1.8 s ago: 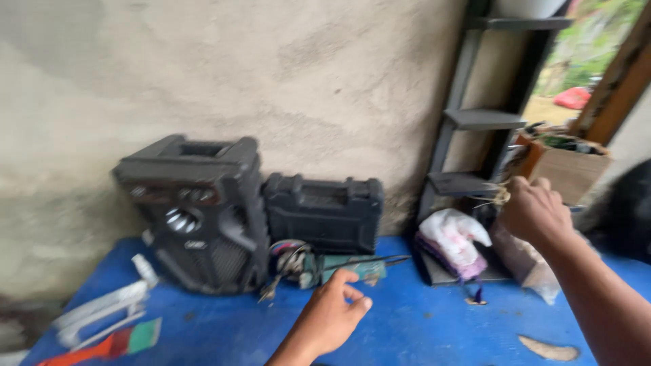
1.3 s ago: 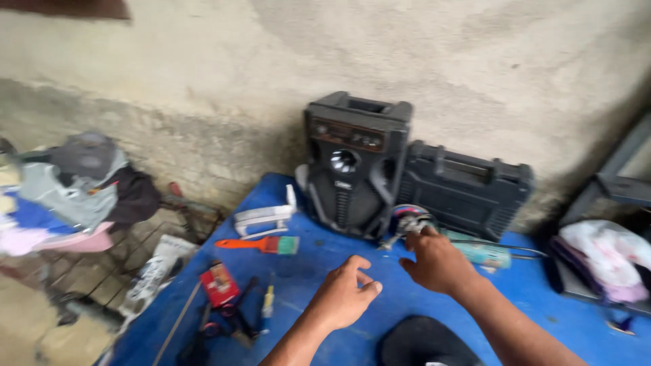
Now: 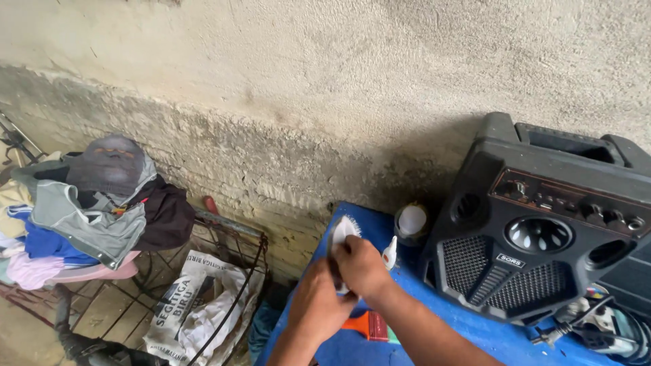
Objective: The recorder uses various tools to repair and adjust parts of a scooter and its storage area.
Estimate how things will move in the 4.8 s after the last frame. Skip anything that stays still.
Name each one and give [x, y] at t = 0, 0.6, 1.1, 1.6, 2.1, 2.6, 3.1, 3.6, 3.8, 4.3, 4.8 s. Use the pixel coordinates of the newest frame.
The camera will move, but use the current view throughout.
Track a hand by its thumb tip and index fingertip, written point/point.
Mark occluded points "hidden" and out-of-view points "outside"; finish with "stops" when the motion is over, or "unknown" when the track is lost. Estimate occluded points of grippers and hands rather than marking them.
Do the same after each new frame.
white scrub brush: [344, 244] [368, 212] [372, 215] [366, 208] stops
orange-handled paintbrush: [368, 325] [368, 325] [354, 331] [355, 235] [364, 227] stops
small red box: outside outside outside outside outside outside [316, 349] [405, 297] [402, 297] [378, 249] [380, 257]
left hand: [357, 291]/[338, 272] [357, 210]/[359, 205] [353, 218]/[360, 192] [330, 257]/[329, 246] [344, 234]/[345, 232] [317, 262]/[319, 240] [317, 307]/[313, 284] [413, 285]/[409, 284] [404, 285]/[402, 282] [364, 248]/[369, 224] [364, 303]/[363, 285]
right hand: [334, 248]/[343, 255] [394, 275]/[390, 282] [376, 330]/[372, 328] [376, 260]/[365, 211] [418, 262]/[404, 238] [366, 365]/[371, 353] [319, 355]/[329, 313] [422, 289]/[397, 285] [422, 294]/[408, 293] [429, 342]/[429, 309] outside

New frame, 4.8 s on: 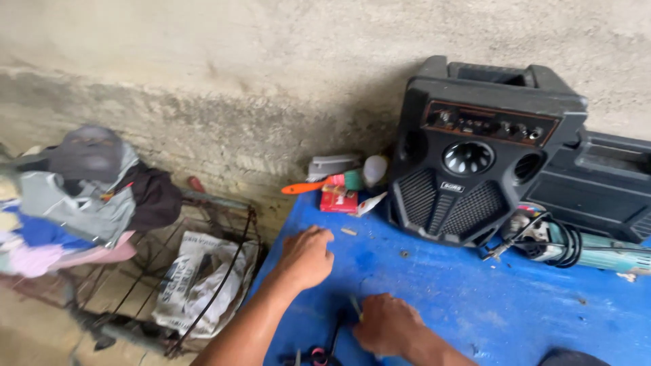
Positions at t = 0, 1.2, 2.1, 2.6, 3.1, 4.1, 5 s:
black Y socket wrench and blue-handled screwdriver: [348, 320] [409, 331] [413, 358] [419, 278] [384, 351] [419, 355] outside
black scissors: hidden [349, 362] [382, 344] [391, 293] stops
thin wooden stick: [258, 350] [258, 350] [258, 350] [258, 350] [290, 342] [397, 349] outside
left hand: [328, 254]/[329, 239] [355, 340]/[349, 334] [360, 337]/[351, 322] [243, 337]/[248, 324] outside/[273, 364] [245, 364]/[236, 352] outside
right hand: [364, 335]/[374, 330] [408, 319]/[412, 315] [395, 330]/[394, 340] [406, 237]/[407, 259] [363, 345]/[374, 349] [392, 341]/[401, 348] outside

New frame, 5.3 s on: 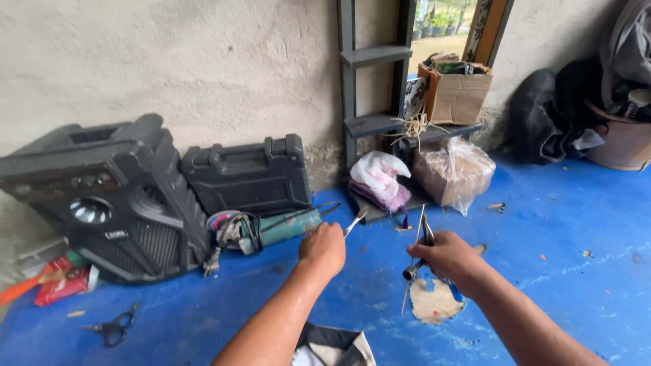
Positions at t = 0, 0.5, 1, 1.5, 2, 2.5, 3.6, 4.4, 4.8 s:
black Y socket wrench and blue-handled screwdriver: [427, 259] [423, 250] [563, 305] outside outside outside outside outside outside
thin wooden stick: [413, 260] [409, 253] [552, 303] outside outside outside outside outside outside
old toothbrush: [350, 228] [352, 219] [544, 280] outside outside outside outside outside hidden
left hand: [335, 240]/[334, 238] [365, 228]/[359, 233] [490, 268]/[483, 271] outside outside outside outside outside outside
right hand: [409, 249]/[415, 257] [408, 246]/[414, 255] [542, 293]/[549, 309] outside outside outside outside outside outside

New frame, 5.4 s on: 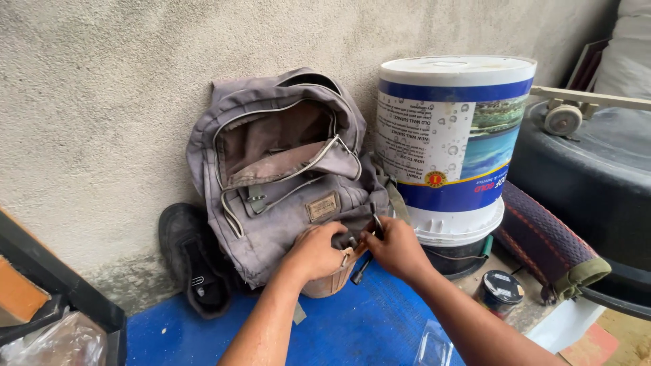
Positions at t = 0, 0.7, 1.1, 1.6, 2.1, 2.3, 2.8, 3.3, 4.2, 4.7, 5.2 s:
black Y socket wrench and blue-handled screwdriver: [371, 249] [364, 270] [377, 292] [411, 335] outside outside outside outside outside outside outside
small can with black lid: [498, 295] [498, 295] [498, 295] [498, 295] [498, 295] [498, 295] [498, 295] [498, 295] [459, 285] outside outside
left hand: [357, 253]/[342, 228] [364, 263]/[363, 258] [365, 281]/[378, 278] outside/[393, 341] outside outside outside outside [477, 303]/[424, 264] outside/[628, 307] outside
right hand: [365, 232]/[369, 234] [378, 242]/[356, 247] [410, 263]/[376, 281] [393, 314]/[361, 330] outside outside outside outside outside outside outside

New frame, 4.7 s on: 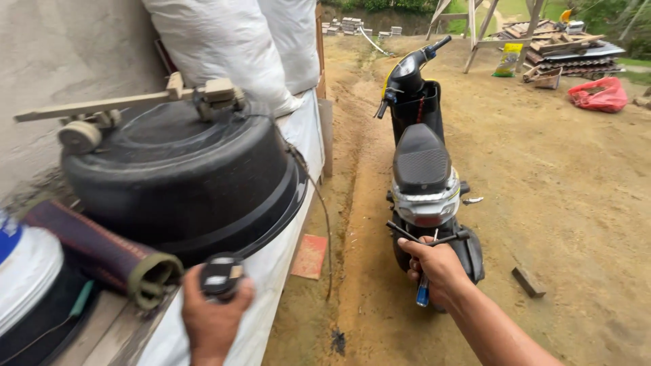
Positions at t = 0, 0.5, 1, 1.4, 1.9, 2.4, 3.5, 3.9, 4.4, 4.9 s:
black Y socket wrench and blue-handled screwdriver: [423, 252] [448, 184] [450, 175] [452, 176] [439, 48] [432, 27] [442, 97] [443, 131] [427, 128] [427, 128]
small can with black lid: [221, 280] [384, 171] [403, 145] [391, 138] [365, 108] [400, 107] [421, 116] stops
black scooter seat: [421, 159] [421, 159] [421, 159] [421, 159] [415, 96] [405, 50] [403, 62] stops
screwdriver with red and white handle: hidden hidden hidden hidden hidden [413, 160] [413, 160] [413, 160] [413, 167] [411, 189]
left hand: [249, 282]/[210, 266] [397, 186]/[379, 169] [411, 158]/[398, 143] [396, 152]/[389, 141] [368, 119]/[364, 109] [401, 114]/[403, 110] [409, 140]/[413, 127] [408, 146]/[411, 136] [409, 168]/[414, 170] [414, 198]/[414, 196]
right hand: [400, 242]/[413, 247] [446, 183]/[433, 187] [453, 189]/[446, 193] [456, 208]/[450, 210] [450, 83]/[445, 88] [436, 38]/[432, 46] [443, 140]/[439, 145] [442, 175]/[447, 180] [426, 177]/[438, 175] [436, 167]/[440, 170]

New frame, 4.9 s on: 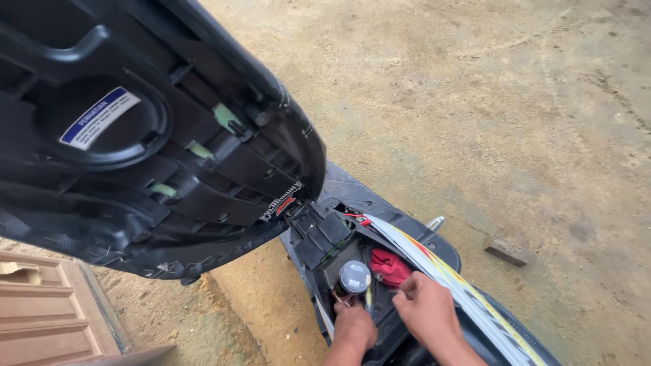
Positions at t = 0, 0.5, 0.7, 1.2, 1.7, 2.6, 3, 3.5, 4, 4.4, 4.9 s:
screwdriver with red and white handle: [344, 302] [390, 309] [395, 308] [411, 293] [410, 300] [393, 293] [397, 307] [408, 335] [410, 335] [410, 322] [415, 299]
left hand: [369, 327]/[356, 306] [357, 359]/[345, 335] [367, 364]/[362, 334] [387, 353]/[384, 319] [405, 343]/[396, 330] [383, 327]/[372, 309] [383, 330]/[374, 313] [410, 359]/[395, 329] [411, 352]/[399, 336] [405, 333]/[394, 325] [410, 310]/[419, 321]
right hand: [400, 297]/[408, 294] [444, 257]/[437, 264] [456, 240]/[446, 250] [468, 220]/[457, 231] [444, 228]/[438, 245] [448, 282]/[445, 273] [449, 303]/[449, 296] [445, 327]/[448, 319] [438, 321]/[446, 316] [437, 312]/[432, 303] [436, 225]/[420, 237]

